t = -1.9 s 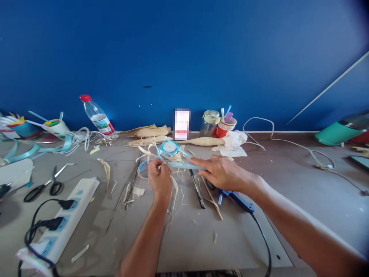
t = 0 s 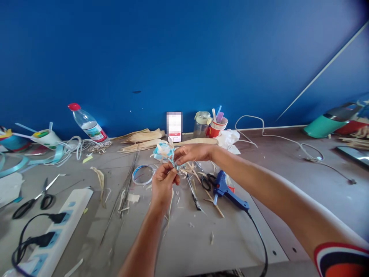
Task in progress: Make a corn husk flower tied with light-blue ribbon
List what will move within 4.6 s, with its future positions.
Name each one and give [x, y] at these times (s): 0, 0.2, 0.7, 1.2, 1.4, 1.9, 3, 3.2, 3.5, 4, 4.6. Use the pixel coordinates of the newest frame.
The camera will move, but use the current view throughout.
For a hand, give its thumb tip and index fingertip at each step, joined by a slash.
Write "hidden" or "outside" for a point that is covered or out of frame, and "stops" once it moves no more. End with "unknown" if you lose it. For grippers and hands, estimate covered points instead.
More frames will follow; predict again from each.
corn husk flower sprig: [172, 160] [170, 160] [167, 164] [165, 165] [164, 165] [160, 165] [164, 161] [165, 161] [170, 158] [169, 159] [164, 165]
light-blue ribbon: [173, 159] [172, 160] [170, 166] [169, 168] [169, 169] [159, 160] [169, 166] [173, 168] [181, 169] [186, 172] [165, 159]
left hand: [176, 168]/[174, 169] [176, 168]/[173, 169] [172, 170]/[167, 170] [170, 171]/[166, 170] [170, 171]/[165, 171] [170, 171]/[167, 172] [168, 169]/[165, 170] [169, 169]/[167, 170] [175, 171]/[170, 168] [174, 170]/[171, 169] [168, 168]/[161, 168]
right hand: [177, 164]/[172, 164] [177, 163]/[168, 159] [180, 162]/[174, 161] [173, 160]/[179, 166] [174, 164]/[175, 168] [171, 173]/[171, 179] [171, 162]/[169, 163] [173, 164]/[172, 164] [174, 167]/[177, 163] [175, 171]/[173, 170] [169, 174]/[171, 170]

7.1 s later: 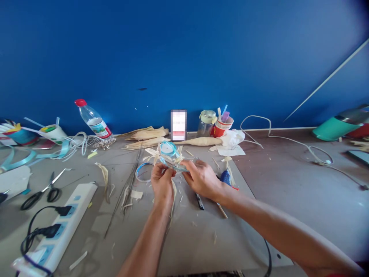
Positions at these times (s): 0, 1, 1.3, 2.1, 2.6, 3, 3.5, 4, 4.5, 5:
corn husk flower sprig: [169, 163] [182, 160] [178, 157] [178, 158] [174, 160] [169, 162] [174, 163] stops
light-blue ribbon: [178, 167] [192, 165] [189, 162] [195, 167] [189, 164] [189, 170] [174, 158] stops
left hand: [174, 168]/[168, 168] [187, 173]/[184, 172] [185, 172]/[182, 170] [186, 172]/[183, 170] [180, 170]/[175, 169] [175, 168]/[168, 168] [180, 169]/[175, 167] [182, 170]/[176, 169] [178, 168]/[172, 167] [177, 167]/[170, 166]
right hand: [185, 173]/[180, 167] [189, 162]/[193, 162] [185, 160]/[188, 161] [186, 166]/[189, 163] [186, 156]/[177, 155] [193, 171]/[192, 172] [180, 170]/[181, 169] [183, 167]/[184, 166] [183, 164]/[185, 164] [179, 166]/[181, 166]

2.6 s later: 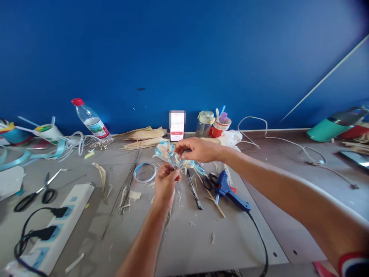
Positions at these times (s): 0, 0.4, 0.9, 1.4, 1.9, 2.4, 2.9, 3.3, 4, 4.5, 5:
corn husk flower sprig: [173, 160] [168, 163] [173, 163] [175, 163] [176, 162] [175, 163] [175, 163] [176, 164] [177, 163] [178, 164] [182, 165]
light-blue ribbon: [189, 164] [188, 171] [173, 158] [173, 158] [174, 155] [174, 156] [175, 156] [176, 156] [180, 158] [180, 158] [182, 160]
right hand: [185, 157]/[176, 156] [192, 171]/[191, 172] [179, 170]/[180, 170] [182, 167]/[184, 167] [183, 165]/[184, 165] [179, 166]/[180, 166] [180, 167]/[181, 170] [183, 169]/[184, 170] [188, 165]/[186, 164] [186, 170]/[188, 168] [191, 169]/[190, 171]

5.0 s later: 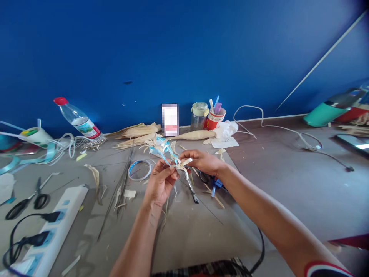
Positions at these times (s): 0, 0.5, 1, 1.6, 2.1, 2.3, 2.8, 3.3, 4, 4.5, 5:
corn husk flower sprig: [172, 161] [175, 162] [176, 163] [176, 159] [180, 158] [182, 162] [167, 159] [164, 159] [146, 155] [153, 157] [156, 158]
light-blue ribbon: [172, 155] [176, 157] [179, 162] [180, 161] [189, 168] [180, 164] [172, 164] [169, 162] [174, 156] [178, 153] [169, 154]
left hand: [174, 168]/[169, 164] [177, 169]/[173, 166] [182, 173]/[177, 169] [182, 171]/[177, 169] [183, 171]/[180, 169] [184, 173]/[181, 171] [171, 164]/[166, 163] [168, 163]/[161, 163] [157, 161]/[149, 161] [164, 162]/[156, 162] [163, 162]/[155, 163]

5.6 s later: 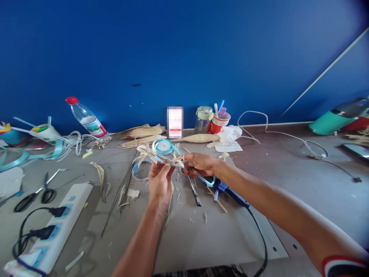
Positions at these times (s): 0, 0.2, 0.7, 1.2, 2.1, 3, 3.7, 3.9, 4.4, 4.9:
light-blue ribbon: [199, 176] [186, 172] [196, 185] [185, 179] [186, 184] [193, 192] [184, 176] [188, 173] [188, 175] [188, 189]
right hand: [183, 169]/[178, 165] [181, 171]/[177, 171] [174, 172]/[179, 171] [176, 173]/[171, 167] [176, 174]/[181, 180] [184, 172]/[174, 168] [182, 162]/[177, 164] [183, 157]/[179, 158] [183, 163]/[178, 166] [186, 181]/[182, 182]

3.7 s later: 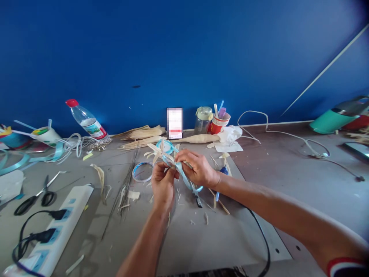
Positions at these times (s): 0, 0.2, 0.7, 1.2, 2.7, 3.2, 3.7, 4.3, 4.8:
corn husk flower sprig: [165, 157] [168, 158] [164, 158] [167, 159] [182, 164] [186, 167] [168, 161] [168, 161] [163, 160]
light-blue ribbon: [185, 177] [188, 174] [188, 176] [189, 191] [197, 168] [200, 175] [194, 158] [192, 177] [182, 176]
left hand: [176, 167]/[169, 167] [178, 168]/[171, 167] [173, 167]/[166, 167] [175, 169]/[169, 167] [184, 174]/[181, 174] [183, 174]/[183, 172] [180, 169]/[177, 168] [172, 165]/[165, 165] [172, 165]/[165, 166]
right hand: [182, 163]/[178, 165] [183, 158]/[179, 159] [184, 164]/[178, 167] [186, 182]/[183, 184] [186, 160]/[186, 161] [192, 173]/[188, 174] unknown

